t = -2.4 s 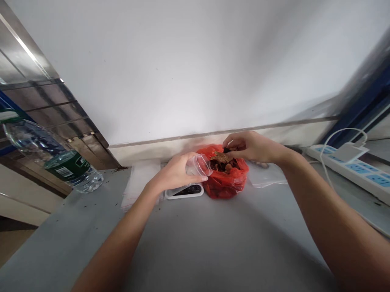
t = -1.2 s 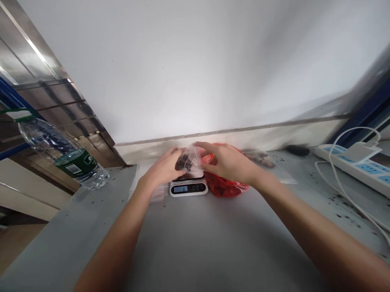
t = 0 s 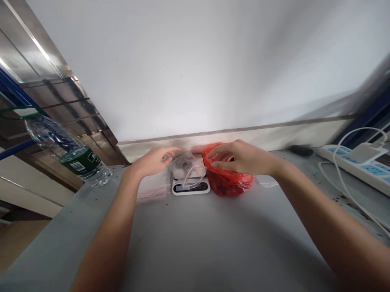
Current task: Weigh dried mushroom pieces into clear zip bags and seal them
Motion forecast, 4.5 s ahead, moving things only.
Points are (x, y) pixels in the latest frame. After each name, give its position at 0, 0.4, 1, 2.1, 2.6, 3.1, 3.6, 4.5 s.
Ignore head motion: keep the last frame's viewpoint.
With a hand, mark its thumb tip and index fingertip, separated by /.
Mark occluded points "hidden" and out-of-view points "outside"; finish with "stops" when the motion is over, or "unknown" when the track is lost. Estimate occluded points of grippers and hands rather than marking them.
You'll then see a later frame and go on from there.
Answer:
tan dried mushroom piece: hidden hidden hidden hidden (197, 171) (219, 157) (221, 153) (213, 154)
left hand: (170, 159)/(181, 151) (172, 159)/(181, 153) (172, 159)/(180, 153) (177, 169)/(192, 158) (173, 167)/(189, 157) (169, 158)/(180, 152) (171, 159)/(181, 153) (186, 179)/(198, 159)
right hand: (213, 165)/(205, 169) (214, 164)/(209, 163) (220, 162)/(216, 162) (200, 172)/(196, 175) (201, 173)/(199, 176) (218, 156)/(224, 156) (215, 152)/(224, 153) (212, 153)/(218, 153)

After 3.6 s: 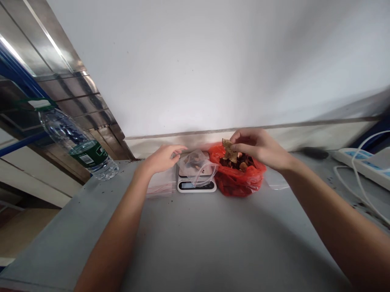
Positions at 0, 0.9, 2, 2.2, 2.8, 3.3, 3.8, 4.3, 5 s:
small dried mushroom piece: hidden hidden hidden hidden (203, 160) (219, 151) (223, 146) hidden hidden
left hand: (176, 155)/(187, 150) (192, 176)/(204, 157) (188, 175)/(206, 158) (186, 174)/(206, 160) (179, 166)/(195, 155) (174, 159)/(188, 152) (181, 158)/(193, 153) (191, 180)/(190, 166) (189, 147)/(185, 148)
right hand: (224, 149)/(233, 151) (221, 150)/(227, 151) (204, 170)/(199, 170) (212, 168)/(202, 170) (206, 170)/(209, 171) (219, 157)/(224, 156) (221, 150)/(228, 152) (236, 153)/(232, 152) (205, 163)/(209, 168)

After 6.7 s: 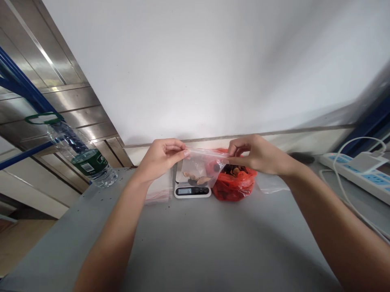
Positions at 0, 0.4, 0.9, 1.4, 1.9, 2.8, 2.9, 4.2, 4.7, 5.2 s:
clear zip bag: (202, 168) (198, 170) (202, 174) (204, 175) (210, 180) (213, 182) (211, 182) (196, 169) (221, 180) (324, 147)
left hand: (192, 153)/(188, 154) (194, 154)/(191, 155) (200, 158)/(198, 162) (204, 159)/(203, 164) (207, 163)/(208, 164) (208, 163)/(210, 164) (206, 161)/(207, 163) (195, 151)/(197, 159) (215, 152)/(219, 149) (237, 168)/(239, 165)
right hand: (221, 161)/(234, 164) (219, 168)/(228, 168) (216, 164)/(223, 169) (213, 165)/(219, 171) (211, 166)/(217, 171) (206, 166)/(212, 172) (206, 167)/(210, 171) (211, 167)/(227, 170) (225, 185)/(214, 182) (317, 148)/(291, 146)

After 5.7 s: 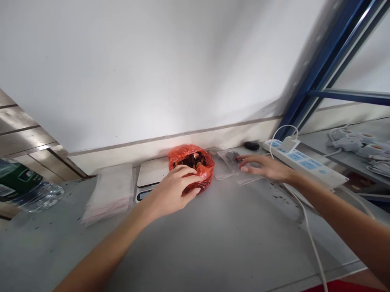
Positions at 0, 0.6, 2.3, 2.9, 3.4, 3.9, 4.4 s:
left hand: (198, 187)/(205, 182) (178, 189)/(179, 195) unknown
right hand: (237, 168)/(236, 170) (182, 163)/(193, 173) unknown

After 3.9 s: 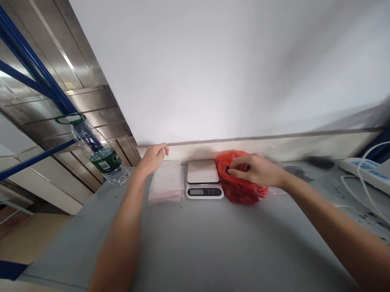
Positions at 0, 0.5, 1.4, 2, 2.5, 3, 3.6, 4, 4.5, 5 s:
clear zip bag: hidden (165, 183) (165, 180) (204, 170) (213, 177) (213, 173) (221, 168) (216, 170) stops
left hand: (162, 155)/(168, 158) (177, 164)/(174, 165) (179, 185)/(169, 185) (215, 162)/(204, 169) (228, 173)/(217, 176) (215, 167)/(204, 176) (237, 190)/(233, 150) (230, 192)/(226, 156) (220, 191)/(215, 162) (225, 188)/(220, 159)
right hand: (229, 170)/(232, 177) (228, 172)/(230, 178) (231, 170)/(234, 177) (216, 171)/(223, 180) (217, 167)/(226, 174) (220, 164)/(232, 170) (226, 173)/(225, 177) (222, 171)/(226, 177) (242, 175)/(239, 176) (242, 180)/(240, 182)

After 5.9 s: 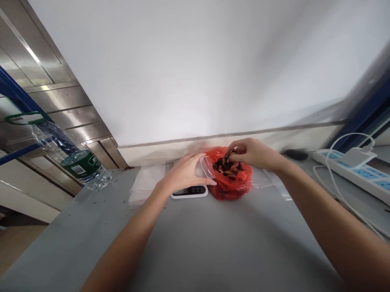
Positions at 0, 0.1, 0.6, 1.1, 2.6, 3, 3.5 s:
clear zip bag: (204, 168) (205, 166) (201, 160) (204, 163) (195, 164) (190, 174) (188, 175)
dark dried mushroom piece: (226, 159) (221, 156) (220, 163) hidden (185, 168) (187, 173) (184, 173)
left hand: (217, 184)/(211, 155) (219, 180)/(211, 153) (216, 169)/(209, 155) (215, 178)/(207, 150) (185, 178)/(193, 164) (175, 174)/(187, 163) (162, 168)/(179, 158)
right hand: (232, 160)/(226, 160) (226, 157)/(222, 158) (224, 163)/(219, 161) (227, 176)/(218, 177) (205, 174)/(209, 177) (207, 184)/(212, 191) (216, 172)/(223, 180)

